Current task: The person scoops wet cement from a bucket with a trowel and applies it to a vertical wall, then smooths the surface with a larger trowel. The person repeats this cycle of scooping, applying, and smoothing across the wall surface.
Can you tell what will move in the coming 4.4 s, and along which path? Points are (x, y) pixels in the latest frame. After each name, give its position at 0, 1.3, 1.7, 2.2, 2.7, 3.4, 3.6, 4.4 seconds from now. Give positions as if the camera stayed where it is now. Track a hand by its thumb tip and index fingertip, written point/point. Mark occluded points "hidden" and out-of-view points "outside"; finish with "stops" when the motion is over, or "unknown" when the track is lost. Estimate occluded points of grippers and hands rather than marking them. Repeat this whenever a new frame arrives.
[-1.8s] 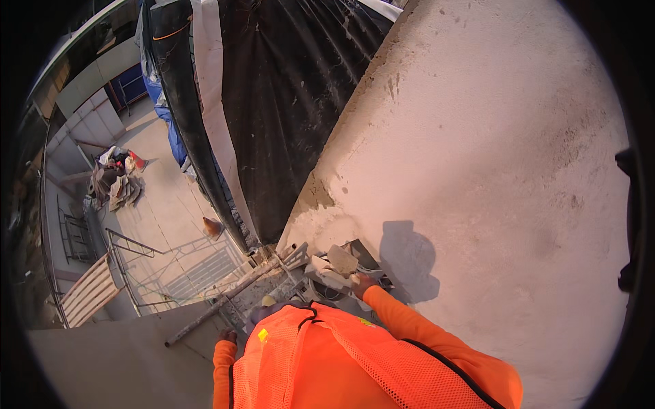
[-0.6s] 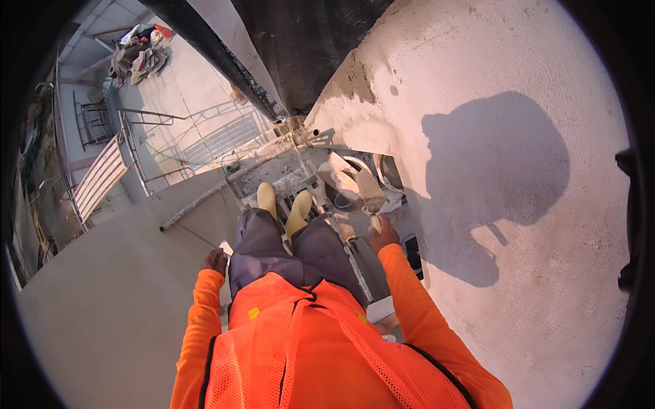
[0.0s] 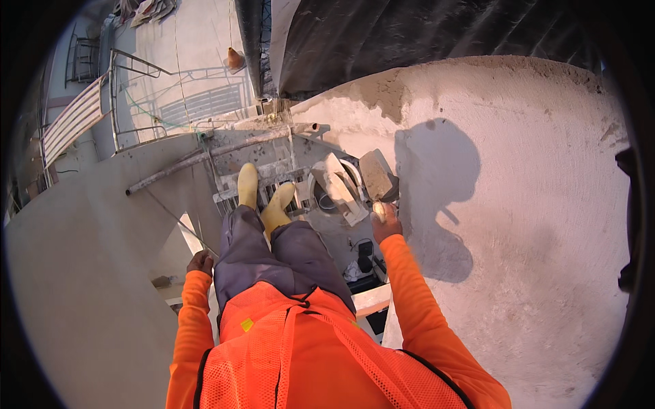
metal trowel with wooden handle: (378, 179) (348, 239) (356, 243) (358, 235) (358, 239) (358, 239) (357, 232) (344, 253)
left hand: (210, 256)/(208, 250) (204, 218)/(200, 207) (229, 204)/(224, 190) (220, 217)/(213, 207) (232, 218)/(225, 209) (220, 217)/(215, 212) (218, 222)/(213, 216) (208, 219)/(203, 210)
right hand: (372, 216)/(382, 205) (336, 260)/(343, 254) (346, 262)/(352, 255) (352, 256)/(357, 250) (353, 259)/(359, 254) (356, 264)/(365, 255) (356, 259)/(365, 250) (337, 276)/(347, 269)

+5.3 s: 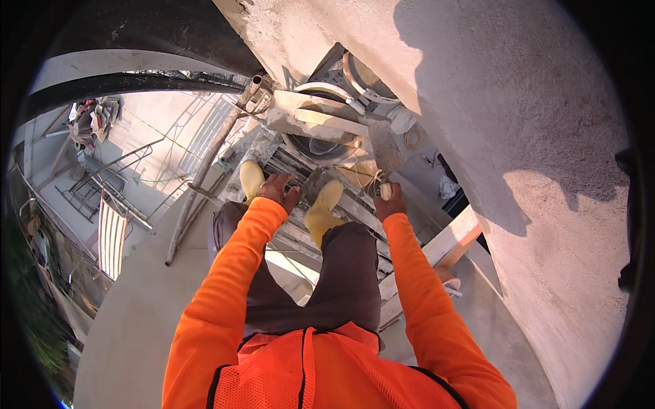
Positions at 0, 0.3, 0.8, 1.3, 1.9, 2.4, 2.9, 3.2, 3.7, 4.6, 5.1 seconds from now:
metal trowel with wooden handle: (384, 151) (390, 128) (371, 111) (394, 211) (410, 239) (399, 243) (408, 112) (395, 76) (347, 134) (372, 151) (357, 147)
large wooden plastering float: (317, 118) (320, 119) (281, 145) (191, 213) (200, 186) (267, 142) (254, 124) (221, 113) (222, 96) (247, 122) (248, 129)
white bucket of water: (321, 121) (321, 121) (321, 121) (356, 176) (379, 240) (380, 243) hidden hidden hidden hidden hidden
cement bucket with yellow handle: (370, 78) (370, 78) (370, 78) (370, 78) (370, 78) (370, 78) (370, 78) (378, 69) (358, 101) (343, 119) (343, 119)
left hand: (292, 190)/(288, 174) (316, 138)/(320, 119) (270, 155)/(278, 138) (173, 243)/(165, 226) (173, 220)/(165, 201) (251, 157)/(253, 136) (242, 126)/(247, 110) (213, 115)/(213, 102) (211, 97)/(208, 88) (219, 131)/(223, 116) (233, 120)/(233, 132)
right hand: (376, 197)/(388, 184) (359, 157)/(366, 152) (344, 145)/(347, 140) (387, 204)/(391, 199) (393, 259)/(395, 255) (383, 269)/(389, 268) (396, 103)/(389, 107) (388, 84)/(388, 93) (355, 124)/(358, 127) (328, 173)/(340, 171) (339, 169)/(342, 169)

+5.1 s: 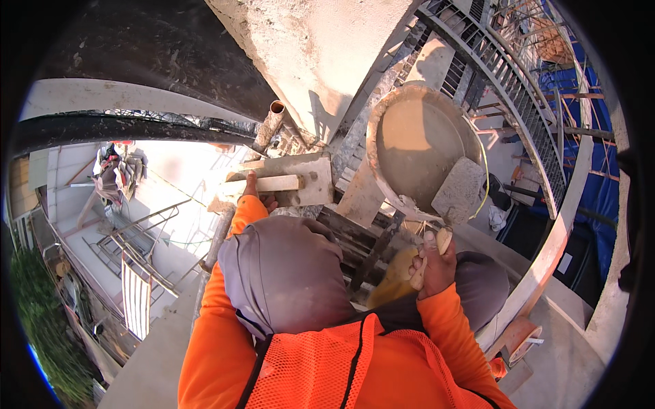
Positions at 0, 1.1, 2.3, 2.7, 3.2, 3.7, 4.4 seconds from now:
metal trowel with wooden handle: (457, 194) (281, 84) (299, 163) (344, 117) (244, 132) (301, 117) (221, 145)
large wooden plastering float: (274, 183) (213, 90) (180, 124) (186, 152) (220, 159) (202, 192) (196, 179)
left hand: (250, 172)/(255, 190) (231, 133)/(208, 123) (179, 135)/(163, 142) (175, 155)/(166, 168) (204, 199)/(194, 171) (191, 216)/(193, 190) (235, 198)/(239, 177)
right hand: (434, 235)/(436, 234) (353, 184)/(353, 151) (316, 201)/(321, 170) (330, 188)/(345, 165) (320, 178)/(310, 153) (322, 190)/(326, 164) (296, 187)/(285, 164)

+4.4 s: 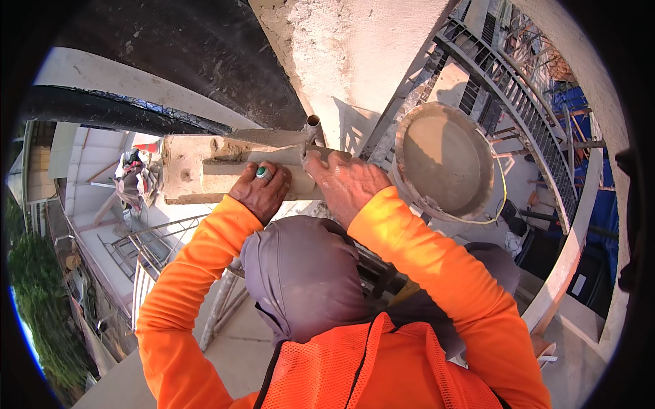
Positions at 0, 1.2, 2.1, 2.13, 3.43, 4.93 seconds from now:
metal trowel with wooden handle: (271, 139) (455, 171) (471, 139) (470, 147) (469, 159) (528, 201)
large wooden plastering float: (241, 171) (288, 170) (268, 185) (270, 182) (256, 179) (172, 320)
left hand: (275, 192)/(281, 173) (242, 194)/(247, 166) (245, 208)/(235, 186) (247, 208)/(236, 186) (245, 202)/(226, 190) (167, 324)/(142, 302)
right hand: (335, 181)/(327, 161) (484, 194)/(488, 183) (493, 173)/(494, 164) (488, 168)/(488, 159) (481, 180)/(484, 170) (555, 262)/(558, 244)

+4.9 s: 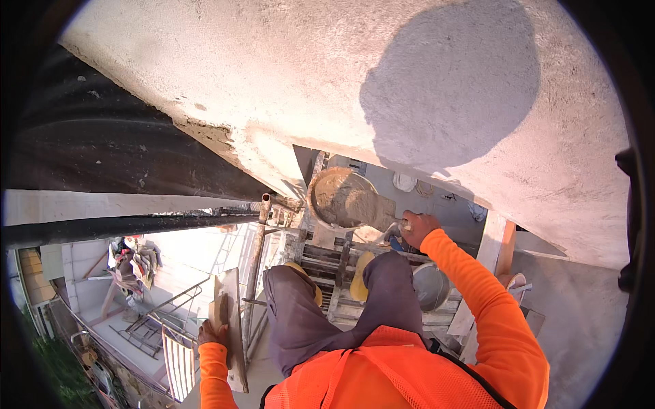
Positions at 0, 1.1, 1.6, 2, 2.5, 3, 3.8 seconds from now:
metal trowel with wooden handle: (370, 210) hidden (289, 185) (382, 192) (369, 201) (354, 195) (357, 206)
large wooden plastering float: (227, 325) hidden (217, 350) (199, 345) (218, 363) (268, 380) (272, 391)
left hand: (226, 327)/(208, 322) (230, 339)/(218, 345) (221, 365)/(213, 370) (204, 364)/(191, 366) (220, 373)/(199, 369) (266, 383)/(247, 382) (268, 394)/(251, 395)

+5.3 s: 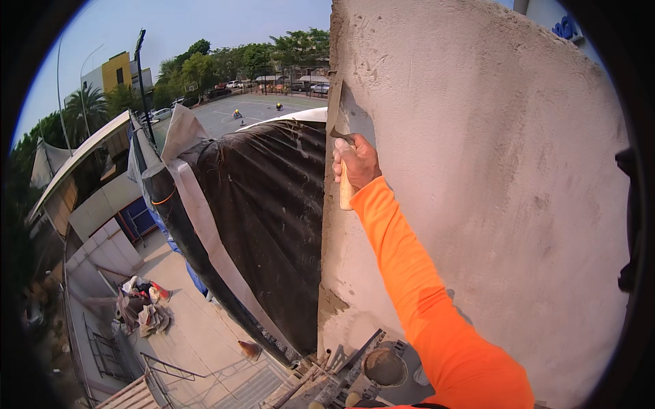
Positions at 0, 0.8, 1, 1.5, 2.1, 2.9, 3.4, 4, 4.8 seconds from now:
metal trowel with wooden handle: (339, 133) (399, 383) (398, 377) (389, 377) (404, 358) (300, 28) (380, 223) (399, 377) (390, 366)
large wooden plastering float: hidden outside outside outside outside (264, 375) outside outside outside
right hand: (339, 147)/(338, 153) (405, 397)/(410, 392) (402, 387)/(406, 382) (389, 384)/(394, 381) (414, 376)/(420, 370) (339, 53)/(336, 64) (405, 257)/(405, 255) (404, 390)/(410, 383) (397, 374)/(402, 369)

